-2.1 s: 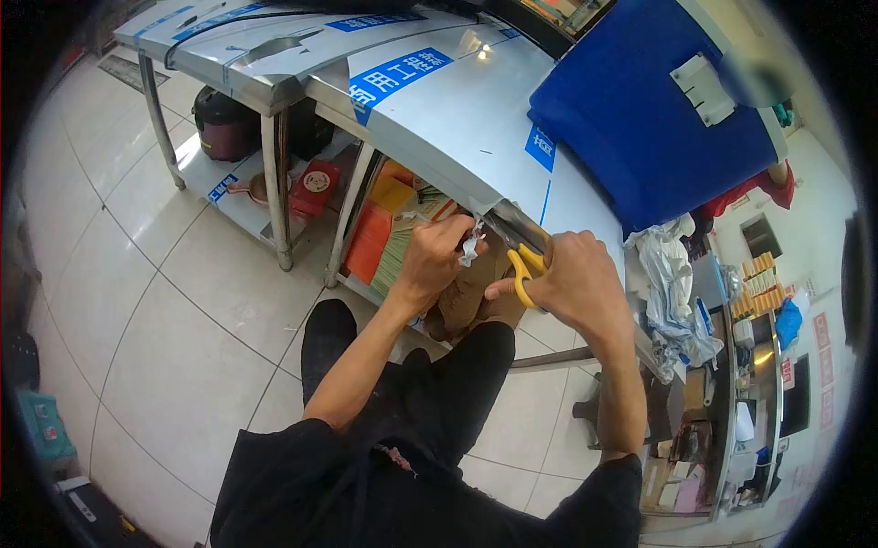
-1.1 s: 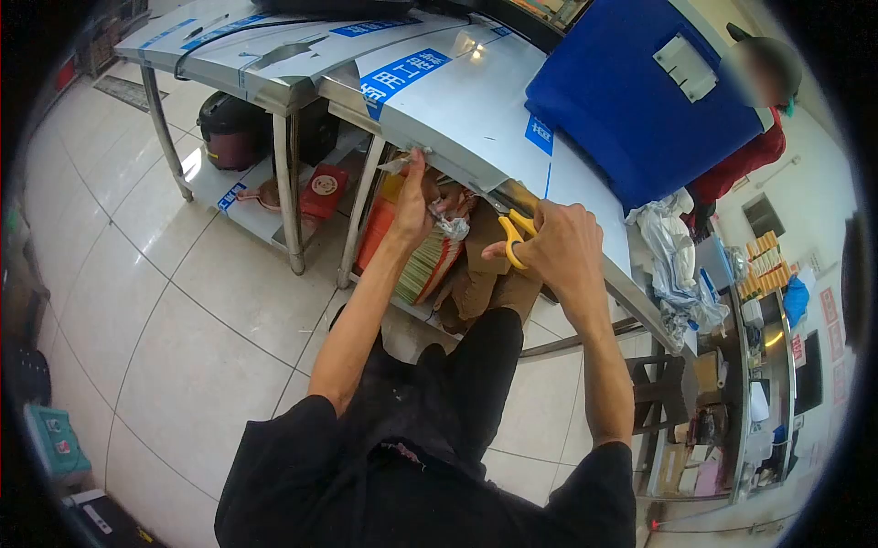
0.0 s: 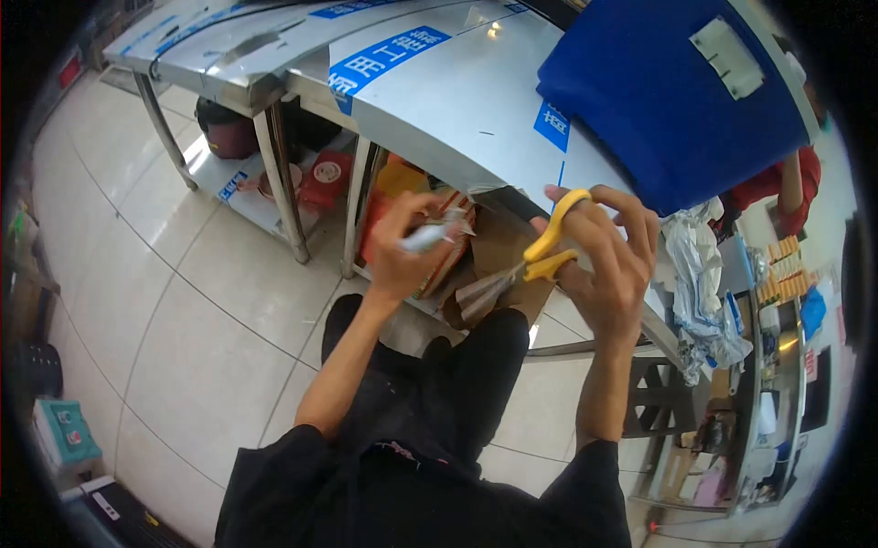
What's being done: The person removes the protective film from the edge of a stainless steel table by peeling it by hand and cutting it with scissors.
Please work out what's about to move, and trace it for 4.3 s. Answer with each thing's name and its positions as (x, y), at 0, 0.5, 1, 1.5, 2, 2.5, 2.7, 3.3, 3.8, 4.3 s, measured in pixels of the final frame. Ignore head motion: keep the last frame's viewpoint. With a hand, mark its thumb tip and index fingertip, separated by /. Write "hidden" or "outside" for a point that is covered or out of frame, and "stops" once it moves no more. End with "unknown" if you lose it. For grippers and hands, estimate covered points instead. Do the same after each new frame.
yellow-handled scissors: (528, 267) (450, 244) (470, 230) (484, 227) (506, 212) (557, 179) (538, 190) (532, 172) (532, 168) (474, 229)
crumpled wad of white film: (428, 237) (447, 228) (467, 218) (481, 198) (455, 215) (445, 222) (453, 223) (448, 203) (446, 206) (442, 222)
left hand: (459, 223)/(441, 204) (486, 223)/(457, 199) (471, 226)/(452, 216) (475, 214)/(452, 192) (457, 218)/(444, 199) (477, 211)/(465, 201) (468, 208)/(468, 202) (471, 207)/(470, 199) (464, 206)/(461, 196) (461, 221)/(456, 215)
right hand: (556, 234)/(564, 214) (481, 224)/(468, 210) (491, 212)/(475, 190) (489, 201)/(480, 184) (487, 195)/(498, 175) (494, 180)/(523, 152) (495, 187)/(521, 160) (492, 182)/(524, 150) (491, 181)/(523, 145) (497, 212)/(488, 195)

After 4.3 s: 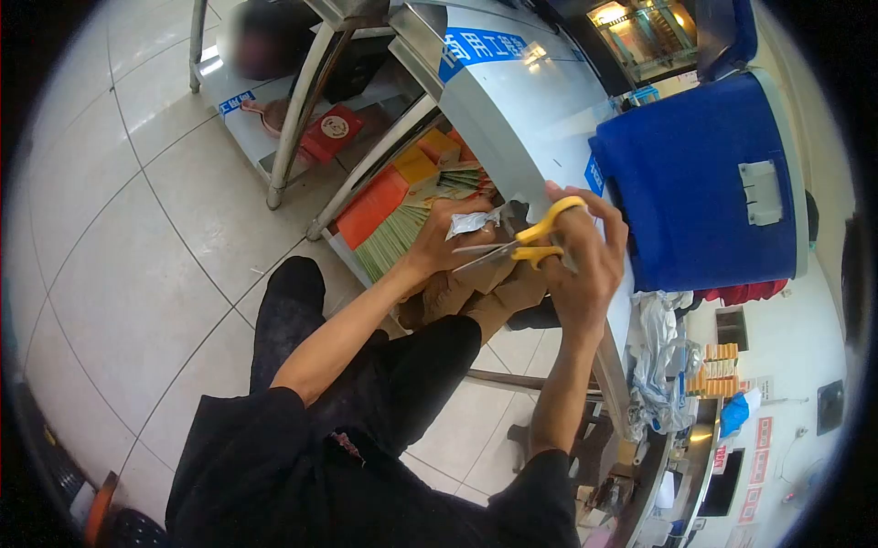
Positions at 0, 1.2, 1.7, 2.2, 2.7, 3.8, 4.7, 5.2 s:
yellow-handled scissors: (523, 245) (520, 253) (532, 241) (554, 226) (634, 174) (619, 160) (611, 165) (605, 142)
crumpled wad of white film: (471, 223) (475, 230) (480, 233) (475, 223) (494, 201) (524, 214) (528, 118) (516, 204)
strip of protective film: (538, 203) (534, 200) (532, 191) (539, 183) (546, 188) (559, 210) (555, 206) (542, 210)
left hand: (491, 230)/(486, 223) (495, 232)/(487, 229) (502, 234)/(494, 236) (496, 229)/(485, 229) (493, 213)/(485, 206) (551, 200)/(546, 189) (539, 204)/(539, 202) (542, 223)/(533, 203)
right hand: (547, 238)/(554, 221) (551, 237)/(546, 222) (559, 215)/(557, 203) (569, 200)/(576, 190) (586, 162)/(611, 153) (597, 168)/(608, 158) (593, 198)/(592, 174) (587, 155)/(587, 150)

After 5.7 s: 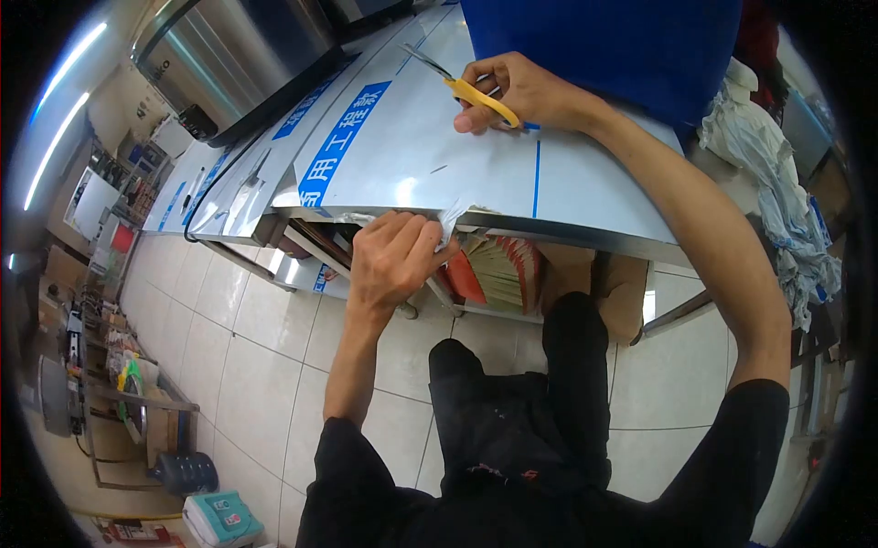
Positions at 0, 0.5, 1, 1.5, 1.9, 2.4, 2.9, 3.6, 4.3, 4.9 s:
yellow-handled scissors: (465, 90) (471, 76) (453, 90) (450, 94) (460, 86) (445, 89) (444, 94) (451, 109) (455, 108) (446, 106)
crumpled wad of white film: (359, 219) (359, 240) (465, 348) (467, 311) (495, 288) (451, 291) (440, 283) (426, 273) (460, 276) (486, 294)
left hand: (447, 231)/(426, 243) (449, 245)/(438, 255) (427, 251)/(492, 279) (429, 229)/(444, 241) (433, 230)/(453, 257) (457, 234)/(437, 236) (445, 230)/(435, 240) (446, 239)/(432, 240) (446, 235)/(449, 241) (469, 239)/(465, 231)
right hand: (455, 131)/(466, 108) (459, 110)/(474, 98) (439, 131)/(458, 107) (441, 135)/(458, 111) (448, 123)/(465, 104) (433, 130)/(454, 108) (436, 139)/(450, 113) (445, 160)/(459, 124) (449, 149)/(474, 127) (439, 141)/(467, 124)

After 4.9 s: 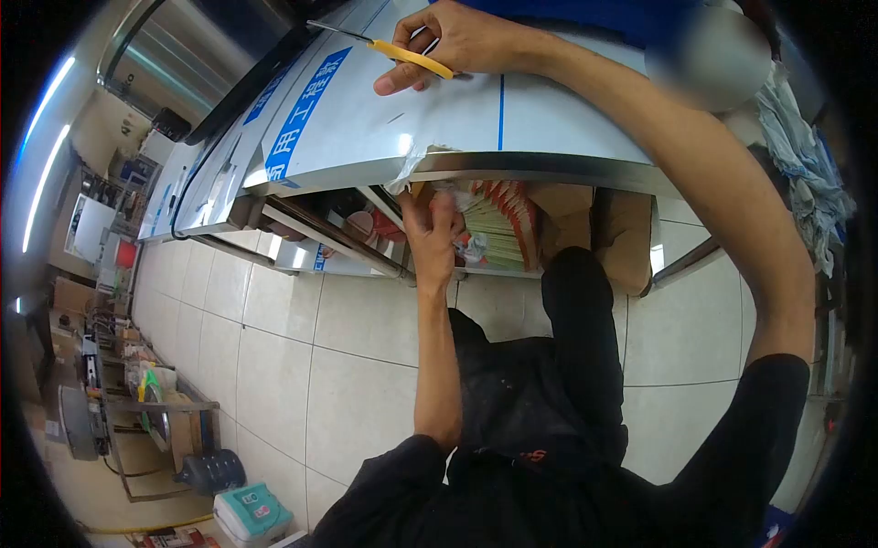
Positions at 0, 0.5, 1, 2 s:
yellow-handled scissors: (390, 51) (390, 51) (397, 77) hidden
crumpled wad of white film: (469, 247) (437, 220) (424, 258) hidden
left hand: (443, 189)/(440, 182) (434, 178)/(430, 167) (416, 258)/(415, 249) (626, 224)/(620, 239)
right hand: (384, 86)/(418, 67) (382, 87)/(414, 68) (382, 130)/(397, 81) unknown

